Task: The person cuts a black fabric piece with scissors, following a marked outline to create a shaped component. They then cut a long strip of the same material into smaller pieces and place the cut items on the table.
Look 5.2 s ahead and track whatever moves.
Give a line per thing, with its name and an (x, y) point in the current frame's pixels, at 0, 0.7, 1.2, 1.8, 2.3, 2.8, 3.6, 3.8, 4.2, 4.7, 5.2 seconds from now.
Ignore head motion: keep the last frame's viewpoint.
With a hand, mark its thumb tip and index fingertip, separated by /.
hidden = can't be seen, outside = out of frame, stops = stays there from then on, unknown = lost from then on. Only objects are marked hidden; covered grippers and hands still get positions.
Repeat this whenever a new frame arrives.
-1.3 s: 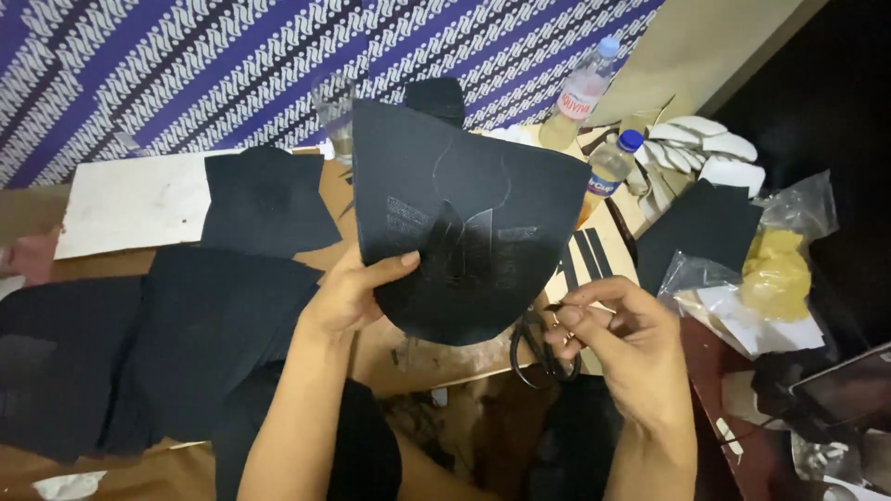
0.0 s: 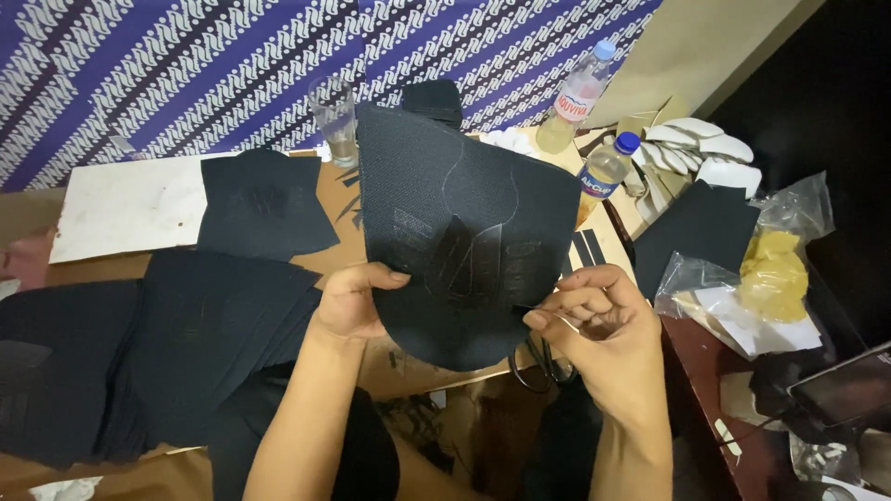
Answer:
left hand: (400, 279)/(422, 283) (402, 290)/(415, 297) (398, 291)/(393, 297) (395, 290)/(388, 292) (395, 291)/(399, 288) (391, 294)/(384, 291) (399, 286)/(404, 284) (403, 286)/(415, 280) (401, 287)/(414, 256) (441, 254)/(436, 234) (441, 254)/(434, 234)
right hand: (534, 321)/(562, 294) (527, 311)/(558, 293) (525, 309)/(556, 299) (521, 313)/(550, 305) (523, 320)/(554, 309) (521, 312)/(550, 307) (523, 302)/(563, 256) (520, 298)/(559, 241) (511, 300)/(537, 251) (517, 298)/(542, 243) (515, 282)/(575, 229)

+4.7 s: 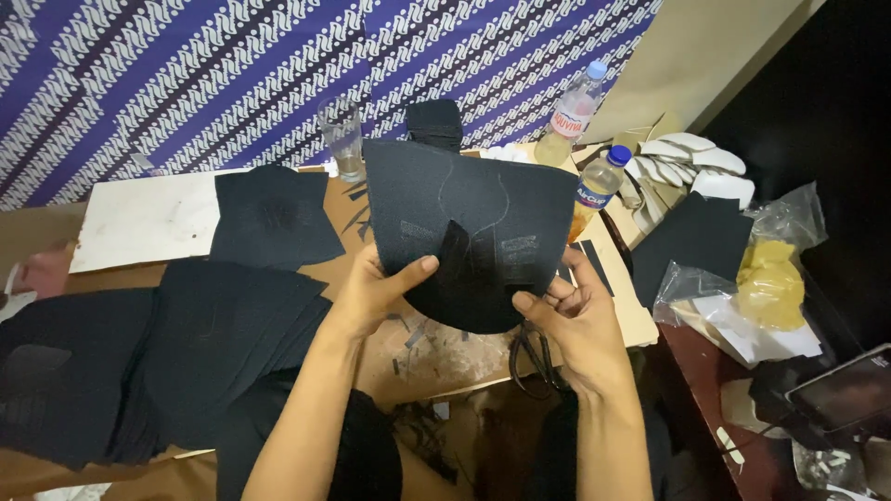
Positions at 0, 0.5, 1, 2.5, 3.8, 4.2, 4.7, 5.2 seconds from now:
black fabric shoe upper with marked outline: (469, 235) (463, 235) (450, 264) (300, 308) (282, 280) (288, 280) (291, 280) (307, 283)
black scissors: (532, 355) (529, 355) (533, 362) (533, 331) stops
left hand: (441, 260)/(436, 241) (441, 260)/(435, 242) (436, 289)/(430, 255) (263, 319)/(284, 300) (250, 308)/(271, 285) (258, 306)/(280, 284) (260, 308)/(279, 285) (272, 308)/(287, 288)
right hand: (512, 300)/(536, 249) (511, 286)/(567, 236) (501, 305)/(534, 252) (463, 319)/(481, 301) (423, 291)/(425, 271) (424, 290)/(421, 272) (426, 283)/(428, 261) (423, 341)/(419, 316)

